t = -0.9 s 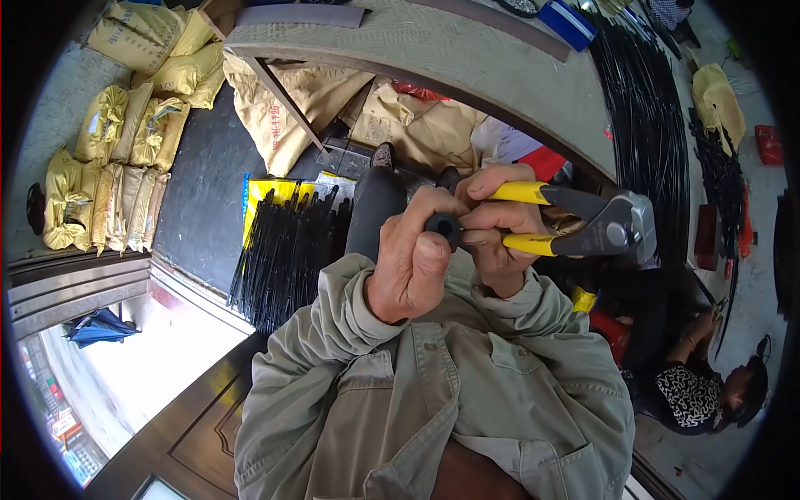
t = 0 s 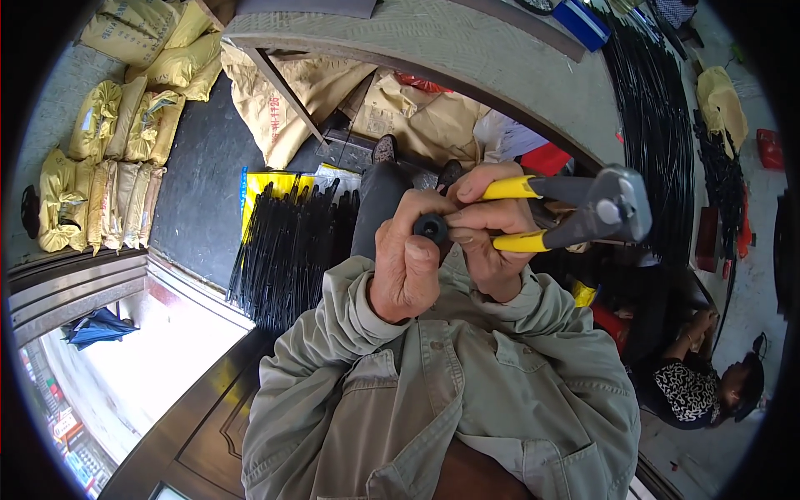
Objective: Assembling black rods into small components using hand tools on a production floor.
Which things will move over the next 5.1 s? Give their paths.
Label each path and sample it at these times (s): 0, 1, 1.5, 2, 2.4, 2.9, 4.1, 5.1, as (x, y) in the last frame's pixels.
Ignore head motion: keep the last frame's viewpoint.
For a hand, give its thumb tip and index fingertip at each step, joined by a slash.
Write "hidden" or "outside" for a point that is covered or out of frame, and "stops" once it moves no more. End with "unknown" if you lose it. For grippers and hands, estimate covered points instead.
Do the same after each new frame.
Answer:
yellow-handled end-cutting pliers: (569, 211) (466, 208) (460, 212) (498, 238) (487, 229) (558, 102) (607, 101) (607, 101)
black rod bundle with round end cap: (430, 230) (404, 210) (406, 209) (418, 232) (415, 218) (215, 243) hidden hidden
left hand: (421, 239)/(447, 209) (379, 218)/(424, 193) (393, 223)/(421, 184) (395, 241)/(448, 223) (405, 228)/(441, 207) (101, 307)/(119, 254) (491, 195)/(509, 171) (638, 197)/(649, 164)
right hand: (448, 226)/(458, 217) (534, 198)/(530, 173) (522, 217)/(513, 194) (556, 270)/(540, 260) (542, 259)/(528, 248) (566, 127)/(569, 104) (652, 127)/(652, 139) unknown

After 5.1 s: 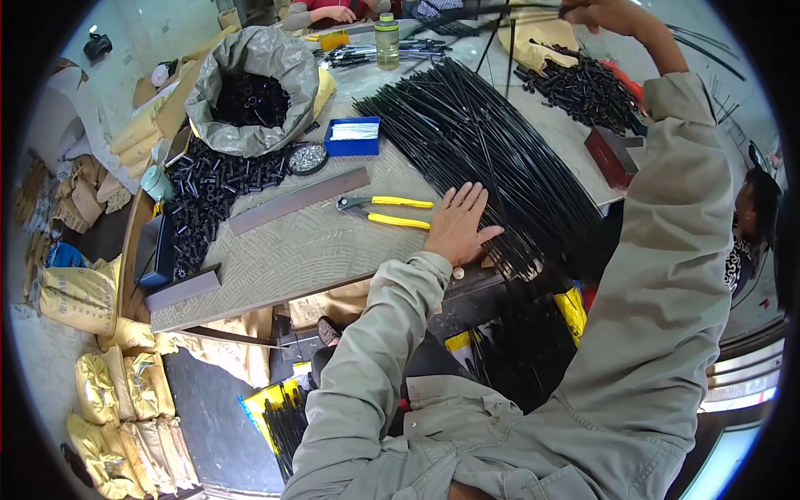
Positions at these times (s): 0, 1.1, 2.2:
bunch of loose thin black rods: (569, 10) (244, 194) (262, 289)
left hand: (498, 229)/(485, 191) (226, 174)/(233, 161) (191, 226)/(206, 218)
right hand: (565, 12)/(574, 21) (264, 248)/(269, 227) (321, 197)/(314, 201)

